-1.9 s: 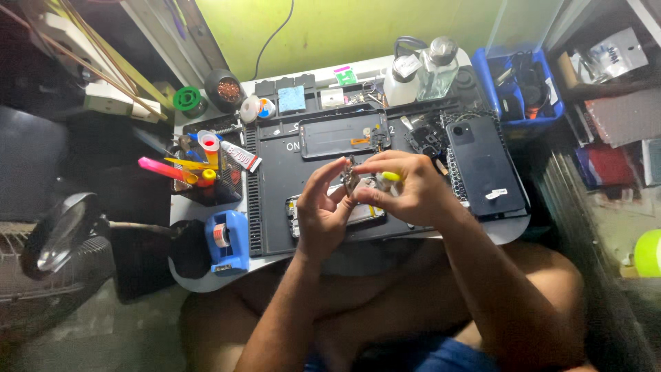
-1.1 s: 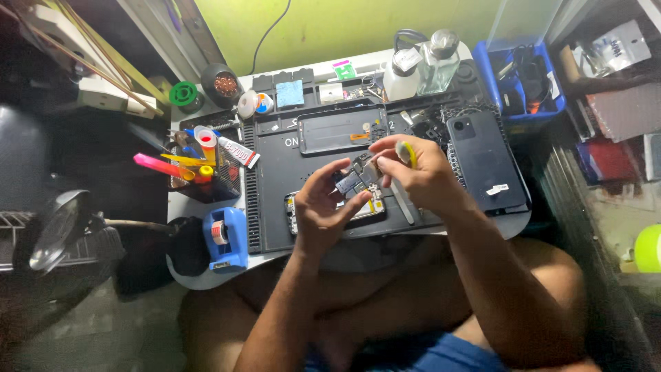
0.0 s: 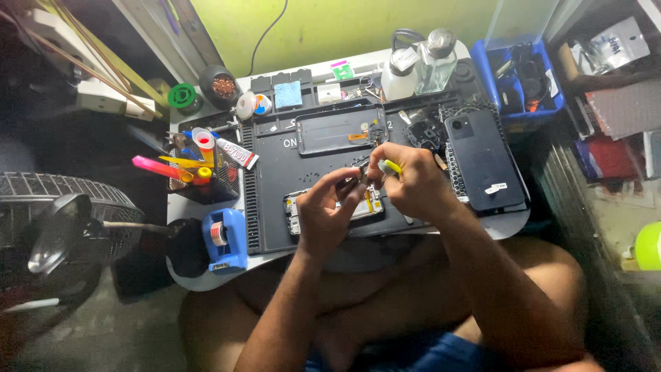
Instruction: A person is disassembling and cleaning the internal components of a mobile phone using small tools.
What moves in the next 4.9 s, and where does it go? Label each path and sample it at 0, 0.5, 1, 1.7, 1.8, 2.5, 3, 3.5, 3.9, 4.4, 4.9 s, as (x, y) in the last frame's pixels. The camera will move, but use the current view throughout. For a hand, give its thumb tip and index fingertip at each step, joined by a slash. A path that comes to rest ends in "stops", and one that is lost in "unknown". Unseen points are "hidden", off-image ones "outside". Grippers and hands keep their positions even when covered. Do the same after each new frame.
phone circuit board: (351, 181) (346, 176) (340, 174) (340, 173) (340, 173) (346, 174) (346, 175) (340, 170) (351, 166) (339, 163) (340, 164)
yellow-green cleaning brush: (389, 167) (384, 171) (390, 173) (388, 175) (387, 175) (383, 173) (381, 171) (388, 168) (409, 150) (397, 153) (405, 157)
small metal shield plate: hidden hidden hidden hidden hidden hidden hidden (359, 171) (378, 165) (373, 165) hidden
left hand: (367, 192)/(355, 169) (353, 177)/(349, 167) (350, 179)/(343, 162) (350, 178)/(342, 164) (350, 179)/(342, 165) (353, 180)/(349, 168) (352, 178)/(347, 167) (349, 176)/(337, 159) (347, 177)/(337, 157) (332, 172)/(324, 175) (337, 173)/(323, 173)
right hand: (375, 171)/(374, 180) (370, 174)/(365, 182) (364, 171)/(358, 168) (365, 172)/(358, 172) (364, 172)/(357, 172) (368, 173)/(363, 177) (375, 173)/(365, 176) (380, 169)/(367, 169) (382, 155)/(379, 153) (378, 159)/(376, 155) (396, 167)/(393, 163)

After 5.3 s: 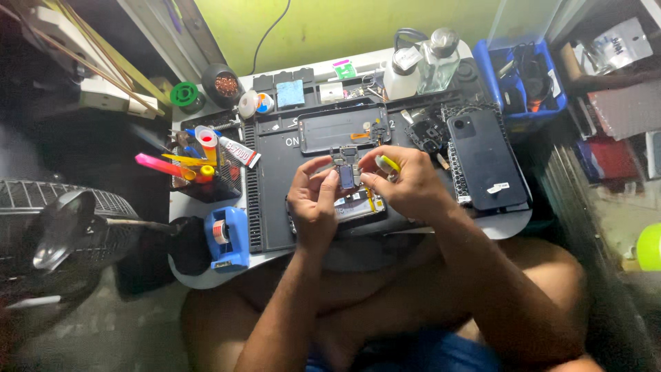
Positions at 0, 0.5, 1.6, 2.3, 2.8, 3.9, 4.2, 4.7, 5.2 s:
yellow-green cleaning brush: (387, 164) (386, 165) (385, 170) (377, 180) (379, 178) (375, 184) (390, 169) (380, 179) (382, 188)
left hand: (333, 172)/(329, 162) (335, 175)/(325, 153) (358, 185)/(335, 155) (363, 185)/(340, 153) (361, 188)/(349, 159) (363, 188)/(354, 159) (353, 180)/(335, 156) (345, 173)/(333, 163) (343, 174)/(329, 168)
right hand: (364, 176)/(359, 166) (365, 175)/(357, 165) (362, 173)/(359, 169) (359, 178)/(352, 173) (358, 179)/(351, 170) (366, 175)/(357, 174) (367, 166)/(362, 163) (359, 188)/(354, 181) (362, 183)/(354, 182)

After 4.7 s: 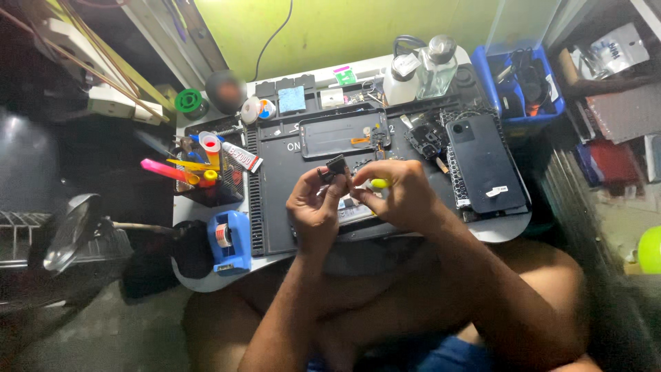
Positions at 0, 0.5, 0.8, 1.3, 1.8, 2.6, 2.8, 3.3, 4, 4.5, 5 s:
phone circuit board: (336, 169) (336, 170) (341, 172) (338, 171) (338, 170) (339, 172) (337, 176) (338, 181) (340, 172) (343, 172) (348, 174)
left hand: (344, 178)/(333, 168) (343, 178)/(329, 173) (351, 179)/(336, 173) (347, 177)/(333, 174) (350, 177)/(334, 171) (351, 178)/(336, 172) (349, 178)/(335, 176) (349, 182)/(338, 183) (347, 179)/(337, 175) (347, 181)/(338, 172) (358, 191)/(342, 161)
right hand: (358, 193)/(353, 185) (361, 188)/(353, 186) (365, 188)/(360, 186) (365, 188)/(359, 188) (358, 186)/(352, 179) (358, 184)/(355, 181) (357, 183)/(357, 179) (355, 178)/(359, 181) (354, 184)/(347, 176) (355, 183)/(350, 170) (363, 184)/(354, 157)

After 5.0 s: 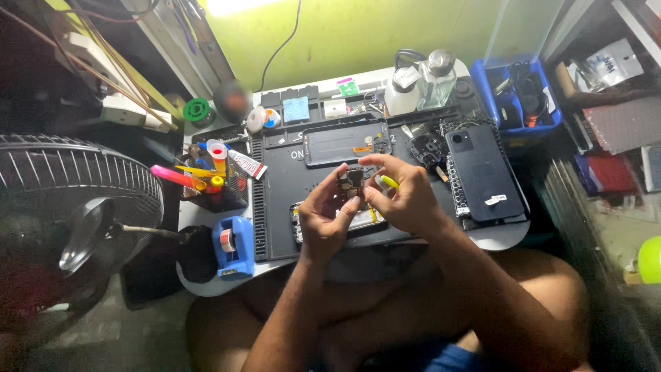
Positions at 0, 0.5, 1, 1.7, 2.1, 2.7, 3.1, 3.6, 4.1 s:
yellow-green cleaning brush: (387, 182) (388, 180) (388, 178) (398, 170) (404, 171) (403, 169) (404, 167) (404, 166) (366, 169)
left hand: (360, 199)/(345, 169) (361, 206)/(339, 161) (361, 209)/(339, 161) (345, 200)/(334, 166) (342, 187)/(329, 170) (343, 189)/(331, 175) (345, 190)/(332, 176) (351, 193)/(336, 171) (352, 192)/(340, 169)
right hand: (366, 192)/(357, 166) (369, 188)/(359, 161) (363, 193)/(358, 161) (370, 171)/(372, 172) (367, 177)/(372, 172) (368, 182)/(366, 170) (371, 174)/(367, 166) (370, 176)/(369, 160) (376, 166)/(364, 154)

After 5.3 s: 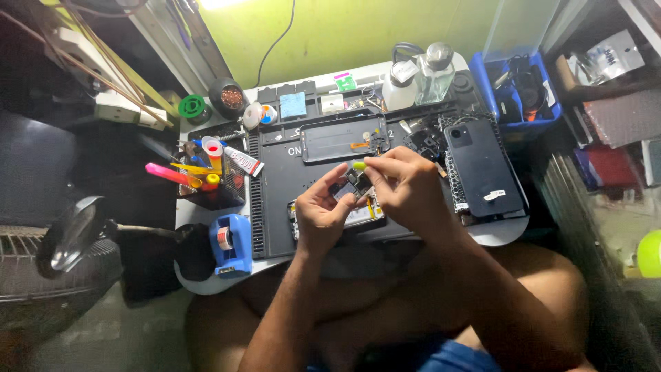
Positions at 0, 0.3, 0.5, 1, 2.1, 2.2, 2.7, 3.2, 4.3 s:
yellow-green cleaning brush: (360, 166) (381, 172) (383, 169) (387, 173) stops
left hand: (352, 195)/(343, 167) (362, 199)/(352, 166) (361, 202)/(355, 167) stops
right hand: (369, 168)/(363, 164) (359, 181)/(359, 164) (359, 180)/(363, 174) (360, 183)/(362, 172) (361, 187)/(362, 176) (363, 187)/(363, 175) (360, 184)/(361, 176) (358, 186)/(361, 176) (361, 181)/(361, 175)

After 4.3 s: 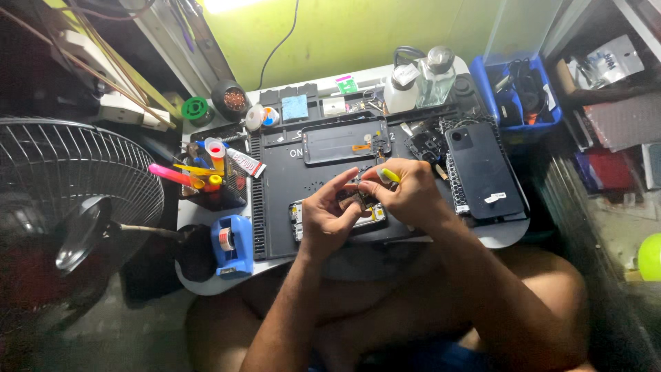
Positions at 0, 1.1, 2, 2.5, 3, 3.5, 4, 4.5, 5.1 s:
yellow-green cleaning brush: (389, 176) (397, 171) (400, 168) (394, 169) (396, 167) (371, 164) (365, 174) (380, 174) (379, 174)
left hand: (362, 208)/(357, 171) (365, 204)/(351, 167) (370, 199)/(354, 171) (361, 192)/(350, 169) (354, 195)/(350, 173) (355, 192)/(343, 165) (355, 195)/(346, 168) (355, 195)/(346, 168) (359, 199)/(348, 167)
right hand: (363, 183)/(363, 177) (366, 178)/(368, 179) (365, 180)/(364, 163) (363, 177)/(362, 181) (370, 166)/(371, 180) (376, 163)/(370, 152) (369, 173)/(365, 173) (359, 183)/(367, 162) (359, 187)/(365, 175)

